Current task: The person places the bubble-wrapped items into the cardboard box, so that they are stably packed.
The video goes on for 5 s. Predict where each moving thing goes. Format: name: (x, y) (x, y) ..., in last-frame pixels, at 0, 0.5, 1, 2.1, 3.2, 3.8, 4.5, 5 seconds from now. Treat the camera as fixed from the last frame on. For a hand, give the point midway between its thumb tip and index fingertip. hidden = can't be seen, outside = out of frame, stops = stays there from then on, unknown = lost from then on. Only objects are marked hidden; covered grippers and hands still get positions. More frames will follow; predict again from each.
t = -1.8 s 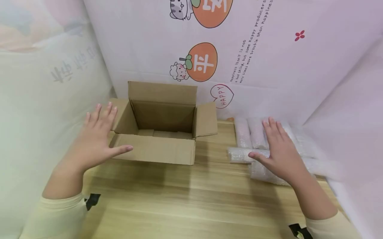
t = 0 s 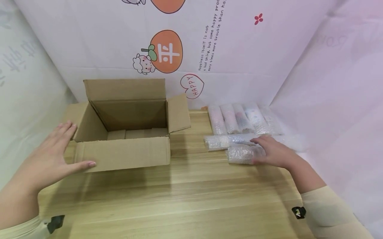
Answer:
thick bubble-wrapped roll: (257, 155) (257, 155) (256, 155) (252, 144) (213, 95) (173, 79) (140, 72) (122, 79)
right hand: (255, 151) (253, 154) (254, 154) (250, 144) (218, 96) (183, 81) (153, 76) (137, 83)

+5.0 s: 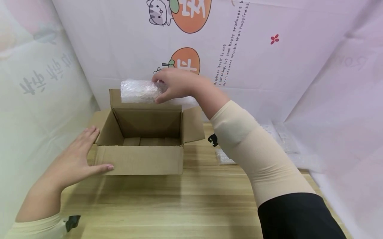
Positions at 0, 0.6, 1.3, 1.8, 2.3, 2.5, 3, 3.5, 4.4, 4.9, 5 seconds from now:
thick bubble-wrapped roll: (156, 93) (146, 101) (147, 112) (145, 118) (164, 144) stops
right hand: (158, 93) (150, 101) (146, 112) (144, 118) (144, 119) (145, 118) (150, 111) (164, 101) (216, 101) (238, 111) (239, 113)

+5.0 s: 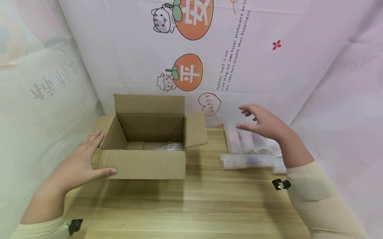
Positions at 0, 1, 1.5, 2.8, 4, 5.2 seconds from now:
slim bubble-wrapped roll with bluish contents: (247, 161) (247, 161) (248, 161) (247, 161) (244, 144) (225, 107)
right hand: (241, 117) (253, 148) (254, 158) (253, 162) (251, 145) (233, 113)

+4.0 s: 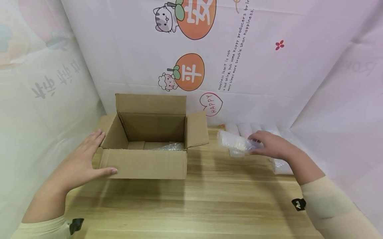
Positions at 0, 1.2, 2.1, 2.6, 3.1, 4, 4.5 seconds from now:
slim bubble-wrapped roll with bluish contents: (247, 145) (229, 109) (198, 98) (183, 100) (169, 107) (152, 129) (148, 139)
right hand: (253, 146) (235, 114) (204, 101) (191, 102) (179, 109) (163, 130) (159, 139)

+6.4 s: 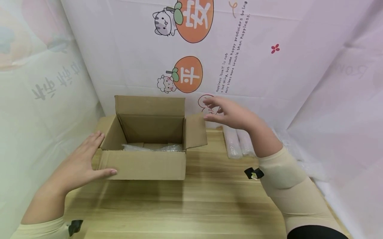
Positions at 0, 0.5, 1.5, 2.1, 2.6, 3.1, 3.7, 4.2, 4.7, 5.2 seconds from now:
long bubble-wrapped roll with lilac contents: (311, 171) (311, 171) (311, 171) (311, 171) (296, 169) (295, 169) (294, 173) (292, 175) (284, 167) (272, 153)
right hand: (207, 111) (235, 113) (275, 134) (284, 157) (288, 168) (288, 169) (287, 170) (285, 169) (276, 158) (264, 142)

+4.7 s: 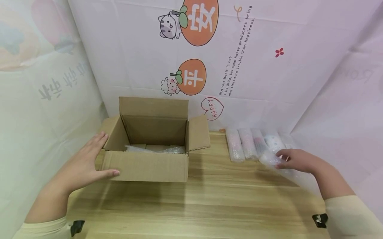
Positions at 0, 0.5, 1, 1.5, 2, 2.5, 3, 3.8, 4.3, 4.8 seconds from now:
long bubble-wrapped roll with lilac contents: (290, 172) (279, 157) (266, 142) (250, 127) (232, 117) (214, 109) (195, 109) (164, 117) (157, 128) (155, 144)
right hand: (279, 162) (267, 146) (254, 130) (238, 118) (222, 108) (204, 102) (186, 103) (157, 114) (149, 125) (146, 127)

